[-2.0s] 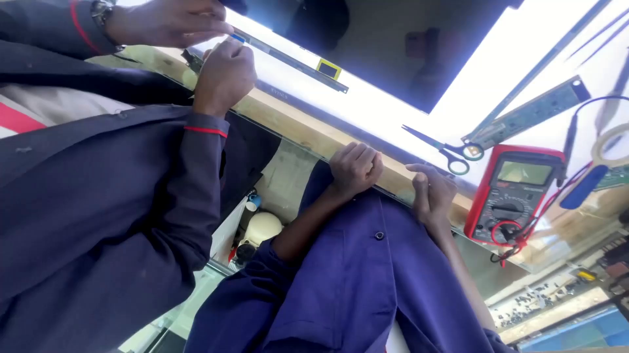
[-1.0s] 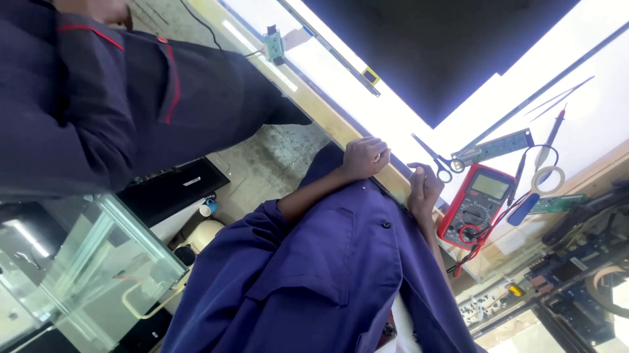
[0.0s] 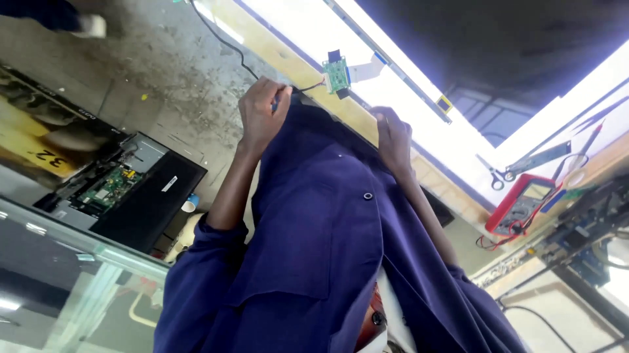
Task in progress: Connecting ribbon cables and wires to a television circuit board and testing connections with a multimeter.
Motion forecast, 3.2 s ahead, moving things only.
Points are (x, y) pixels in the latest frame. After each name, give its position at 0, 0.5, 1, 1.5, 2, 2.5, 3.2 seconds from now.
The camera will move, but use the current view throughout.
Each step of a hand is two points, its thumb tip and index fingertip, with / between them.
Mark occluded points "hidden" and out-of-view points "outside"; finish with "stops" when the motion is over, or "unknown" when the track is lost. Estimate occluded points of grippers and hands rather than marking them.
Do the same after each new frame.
small green adapter board with ribbon cable: (337, 75) (338, 79) (339, 86) (340, 92) stops
left hand: (289, 86)/(285, 92) (317, 91)/(317, 84) (323, 103)/(323, 98) (325, 113)/(326, 104) (316, 91)/(335, 68) (307, 98)/(333, 72) (310, 101)/(333, 73)
right hand: (380, 114)/(371, 108) (352, 100)/(354, 96) (354, 99)/(357, 92) (352, 124)/(353, 109) (351, 125)/(353, 104) (350, 125)/(352, 107) (373, 127)/(378, 105)

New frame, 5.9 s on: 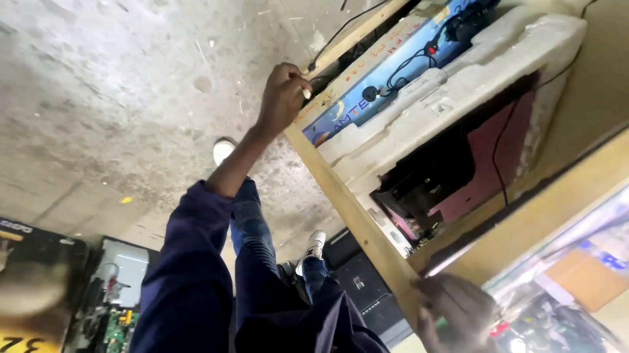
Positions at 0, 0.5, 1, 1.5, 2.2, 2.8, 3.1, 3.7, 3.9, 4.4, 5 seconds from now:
large green TV main board: (482, 338) (482, 338) (482, 338) (482, 338) (482, 338) (483, 335) (464, 315) (460, 320) (462, 322) (458, 325) (458, 325)
black power cable with white connector: (314, 63) (424, 261) (386, 344) outside outside outside outside outside (492, 349) (491, 344) (485, 340)
left hand: (302, 90)/(310, 91) (427, 281)/(400, 291) outside outside outside outside outside (492, 351)/(481, 345) (481, 342)/(481, 345) (475, 339)/(479, 347) (466, 337)/(473, 346)
right hand: (422, 310)/(411, 299) outside outside outside outside outside/(488, 352) (482, 326)/(470, 338) (483, 326)/(473, 332) (486, 328)/(474, 335) (482, 325)/(476, 335) (482, 324)/(475, 335)

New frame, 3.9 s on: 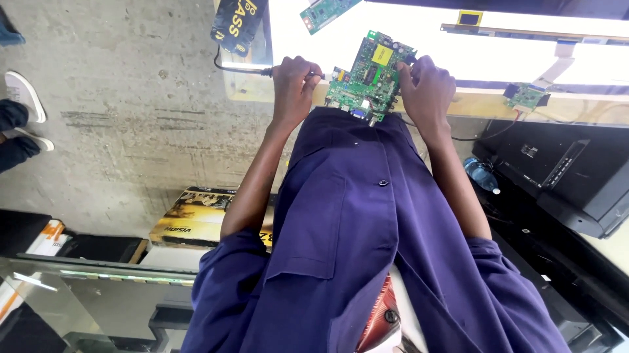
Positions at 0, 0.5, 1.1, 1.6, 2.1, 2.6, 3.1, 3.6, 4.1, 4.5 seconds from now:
black power cable with white connector: (263, 72) (266, 69) (267, 70) (266, 70) (267, 69) (267, 69) (267, 69) (268, 72) (272, 70) (274, 80)

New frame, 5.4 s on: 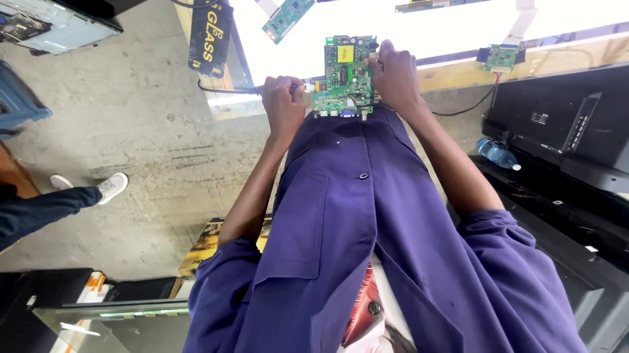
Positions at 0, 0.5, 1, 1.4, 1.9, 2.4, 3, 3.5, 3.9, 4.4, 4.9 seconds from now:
large green TV main board: (345, 77) (339, 80) (339, 80) (339, 80) (339, 80) (339, 80) (336, 93) stops
black power cable with white connector: (254, 90) (255, 91) (261, 92) (264, 94) (266, 95) (242, 88) (240, 95) stops
black tweezers: hidden hidden outside outside outside outside (341, 146) (328, 144) stops
left hand: (300, 87)/(304, 89) (304, 90)/(298, 86) (301, 89)/(300, 87) (303, 89)/(302, 90) (307, 83)/(303, 85) (291, 85)/(289, 92) (290, 100)/(284, 104) stops
right hand: (366, 58)/(382, 65) (403, 63)/(414, 51) outside outside outside unknown

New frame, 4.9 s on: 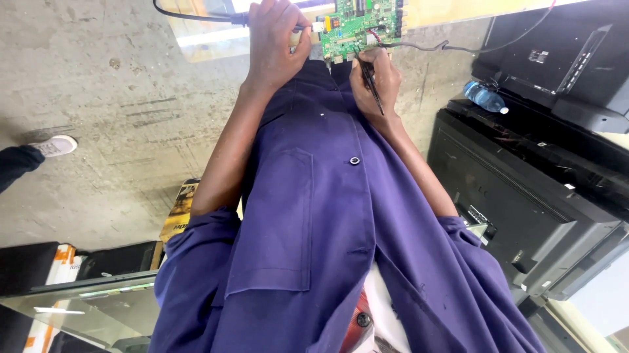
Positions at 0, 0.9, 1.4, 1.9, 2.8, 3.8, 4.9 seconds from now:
large green TV main board: (363, 22) (362, 14) (359, 12) (359, 11) (365, 3) outside outside
black power cable with white connector: (236, 19) (237, 18) (236, 19) (237, 20) (239, 16) (241, 15) (295, 4)
black tweezers: (371, 85) (371, 87) (371, 87) (371, 87) (380, 78) (406, 84) outside
left hand: (306, 27)/(299, 33) (303, 26)/(298, 33) (303, 28)/(299, 34) (303, 28)/(298, 34) (308, 26)/(306, 25) (310, 24)/(308, 23) (341, 6)/(333, 22)
right hand: (357, 61)/(361, 62) (356, 59)/(360, 61) (355, 60)/(359, 63) (357, 61)/(359, 64) (361, 63)/(362, 60) (377, 71)/(385, 70) outside

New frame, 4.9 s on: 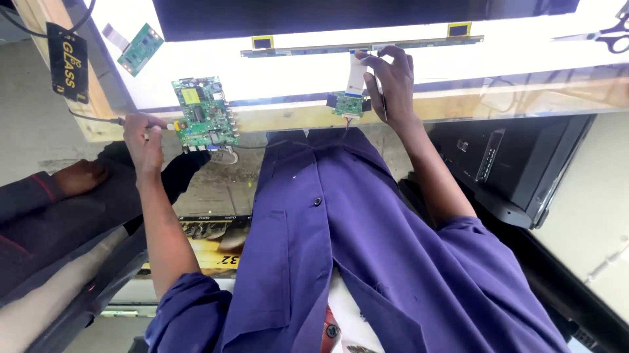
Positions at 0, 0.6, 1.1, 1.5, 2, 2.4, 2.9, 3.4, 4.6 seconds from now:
black power cable with white connector: (116, 121) (115, 121) (118, 123) (117, 123) (117, 125) (114, 125) (113, 125) (112, 123) (82, 109)
black tweezers: (381, 98) (378, 91) (380, 89) (379, 91) (382, 92) (384, 93) (381, 92) (381, 90) (195, 133)
left hand: (157, 122)/(167, 128) (158, 126)/(167, 128) (158, 127)/(166, 128) (161, 127)/(166, 125) (155, 131)/(164, 129) (156, 130)/(164, 130) (155, 129)/(163, 129) (155, 127)/(163, 126) (150, 115)/(146, 118)
right hand: (369, 71)/(361, 59) (367, 69)/(360, 60) (368, 69)/(361, 63) (367, 74)/(360, 63) (372, 70)/(365, 62) (371, 71)/(366, 61) (369, 70)/(364, 61) (371, 65)/(367, 55) (186, 108)/(196, 97)

